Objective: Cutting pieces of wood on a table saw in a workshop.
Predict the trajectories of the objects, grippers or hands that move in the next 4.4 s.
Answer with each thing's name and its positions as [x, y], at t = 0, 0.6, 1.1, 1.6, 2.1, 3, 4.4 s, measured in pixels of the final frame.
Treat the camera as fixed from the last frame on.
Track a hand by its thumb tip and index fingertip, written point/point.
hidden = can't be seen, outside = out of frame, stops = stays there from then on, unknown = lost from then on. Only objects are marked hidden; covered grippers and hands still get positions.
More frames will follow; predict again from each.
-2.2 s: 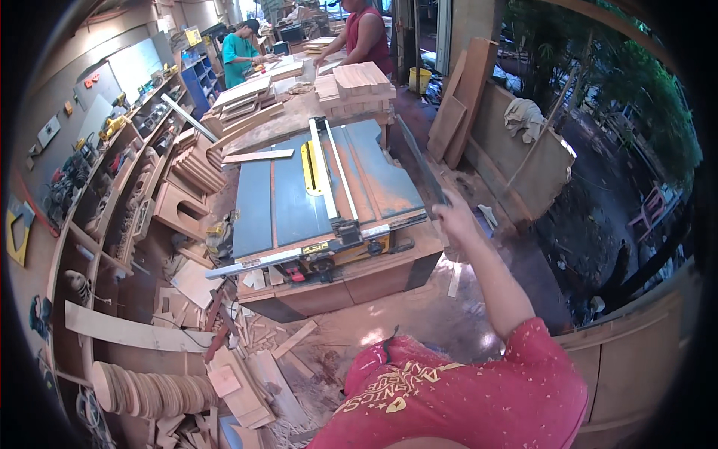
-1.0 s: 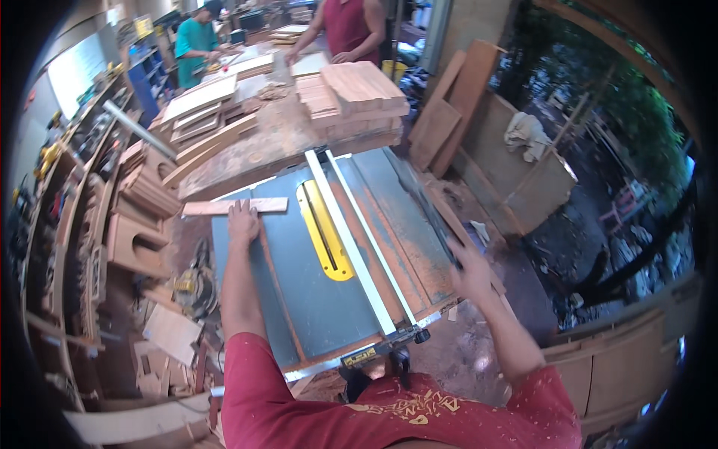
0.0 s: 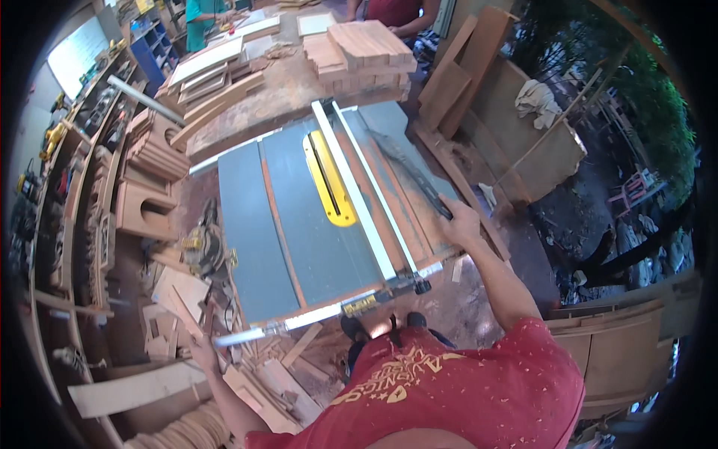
black plastic push stick: [415, 174] [423, 191] stops
black blade height handwheel: [354, 312] [354, 312] [354, 312] [352, 301] [348, 314] [361, 304] [362, 299]
left hand: [208, 334]/[190, 332] [314, 375]/[294, 375] [364, 315]/[351, 317] [359, 288]/[355, 292] [357, 297]/[357, 300] [365, 304]/[365, 307] [362, 272]/[360, 275]
right hand: [438, 214]/[439, 194] [471, 244]/[473, 229] [485, 305]/[485, 303] [484, 207]/[483, 204] [471, 209]/[467, 217] [456, 217]/[454, 224] [461, 195]/[448, 202]

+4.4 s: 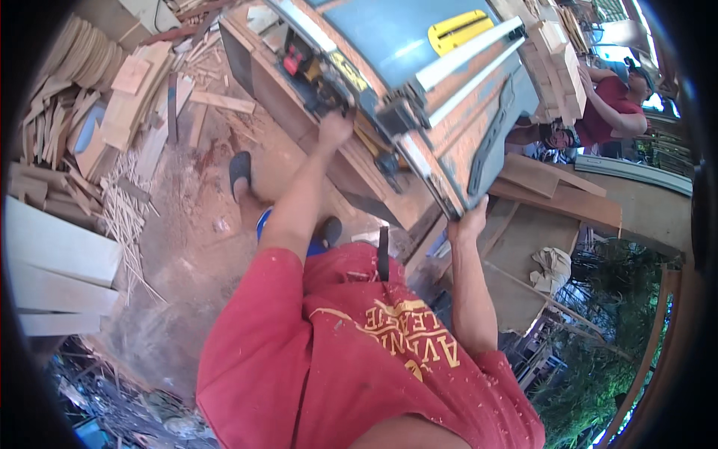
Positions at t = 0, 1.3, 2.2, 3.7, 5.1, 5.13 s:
black blade height handwheel: [334, 99] [342, 116] [341, 120] [342, 123] [338, 116] [336, 116]
left hand: [351, 108]/[343, 112] [366, 134]/[358, 136] [341, 129]/[342, 135] [347, 102]/[352, 116] [333, 127]/[325, 97] [332, 125]/[324, 95]
right hand: [484, 191]/[469, 180] [477, 188]/[463, 177] [479, 187]/[467, 177] [476, 187]/[465, 178] [365, 175]/[357, 176] [361, 165]/[352, 166]

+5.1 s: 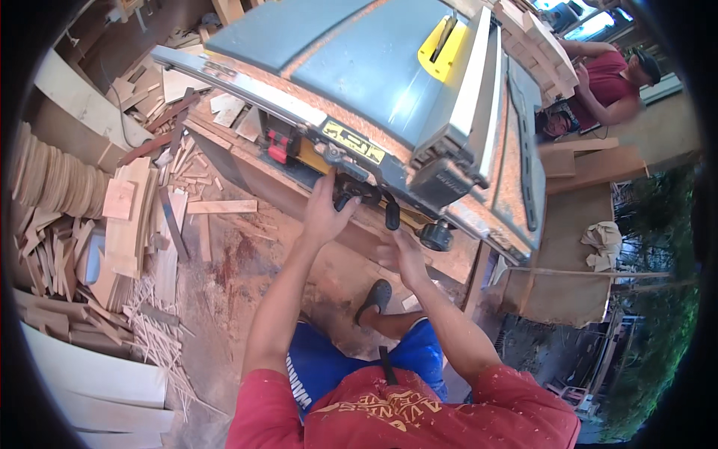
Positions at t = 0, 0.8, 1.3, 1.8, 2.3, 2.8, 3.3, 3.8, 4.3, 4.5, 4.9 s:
black blade height handwheel: [355, 189] [350, 168] stops
black bevel lock lever: [392, 213] [401, 201] [389, 195] [387, 202] [378, 191] [383, 189] [378, 203] [376, 193] [379, 197] stops
left hand: [354, 200]/[332, 169] [300, 116]/[302, 81] [273, 58]/[280, 35] [285, 55]/[298, 41] [303, 62]/[312, 57] [296, 74]/[309, 73] [307, 83]/[314, 78] [296, 83]/[306, 81] unknown
right hand: [400, 233]/[390, 236] [399, 192]/[393, 195] [391, 188]/[383, 193] [389, 196]/[379, 199] [379, 174]/[373, 176] [383, 168]/[374, 168] [380, 177]/[373, 175] [378, 172]/[371, 168] [378, 174]/[373, 174] stops

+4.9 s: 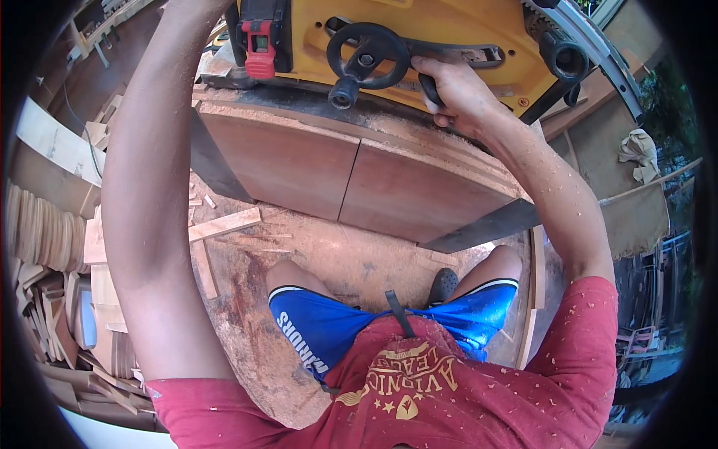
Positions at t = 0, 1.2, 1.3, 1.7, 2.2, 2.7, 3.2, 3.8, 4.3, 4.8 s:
black bevel lock lever: [431, 89] [431, 97] [429, 97] [388, 108] [375, 106] [365, 113] stops
right hand: [415, 60]/[404, 75] [420, 65]/[413, 81] [419, 66]/[413, 82] [391, 96]/[377, 109] [375, 96]/[373, 107] [346, 128]/[361, 114] [344, 156]/[371, 128] [365, 145]/[377, 130] [503, 108]/[483, 123] [437, 105]/[411, 120]

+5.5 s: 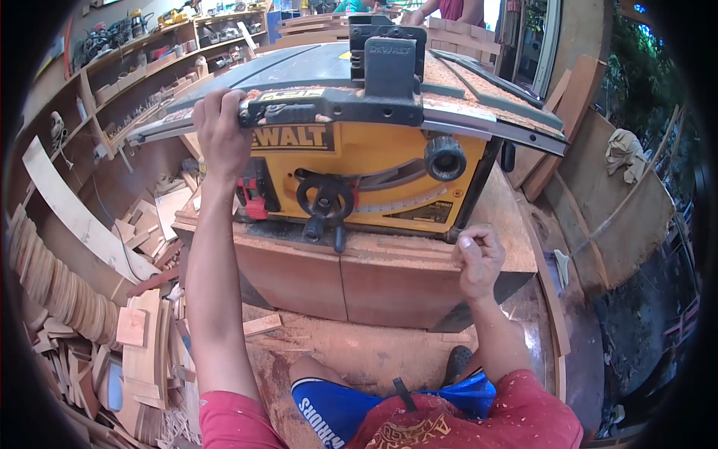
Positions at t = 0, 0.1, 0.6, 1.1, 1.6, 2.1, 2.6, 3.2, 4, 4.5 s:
long thick wooden block: hidden hidden hidden hidden [435, 8] [433, 18] outside outside [324, 6] [336, 33]
left hand: [246, 99]/[244, 89] [246, 101]/[243, 90] [252, 133]/[247, 109] outside outside outside [138, 375]/[136, 371] outside/[314, 31] [357, 82]/[362, 94] [365, 76]/[361, 75]
right hand: [463, 233]/[463, 235] [466, 226]/[465, 227] [453, 310]/[452, 304] [647, 232]/[649, 233] [456, 31]/[470, 40] [428, 34]/[444, 46] [459, 2]/[455, 10] [225, 15]/outside [263, 240]/[331, 232] [440, 202]/[445, 213]

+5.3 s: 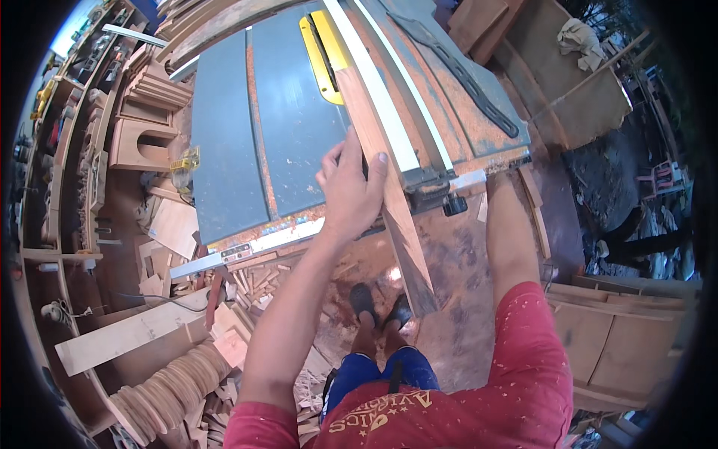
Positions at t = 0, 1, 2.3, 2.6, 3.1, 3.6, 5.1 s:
long thick wooden block: [387, 185] [391, 210] [397, 203] [396, 201] [395, 199] [401, 208] [410, 189]
silver rip fence: [387, 88] [402, 99] [406, 91] [406, 88] [408, 90] [417, 94] hidden
black fence adjustment knob: [454, 205] [454, 204] [450, 215] [452, 218] [451, 220] [450, 223] hidden
left hand: [382, 158]/[355, 126] [373, 138]/[361, 117] [373, 127]/[355, 100] [368, 126]/[353, 100] [367, 125]/[352, 98] [361, 138]/[340, 110] [345, 147]/[331, 122]
right hand: [499, 119]/[492, 115] [440, 195]/[445, 195] [443, 194]/[448, 199] [442, 194]/[448, 201] [442, 196]/[448, 203] [442, 196]/[448, 200] [443, 189]/[449, 186]

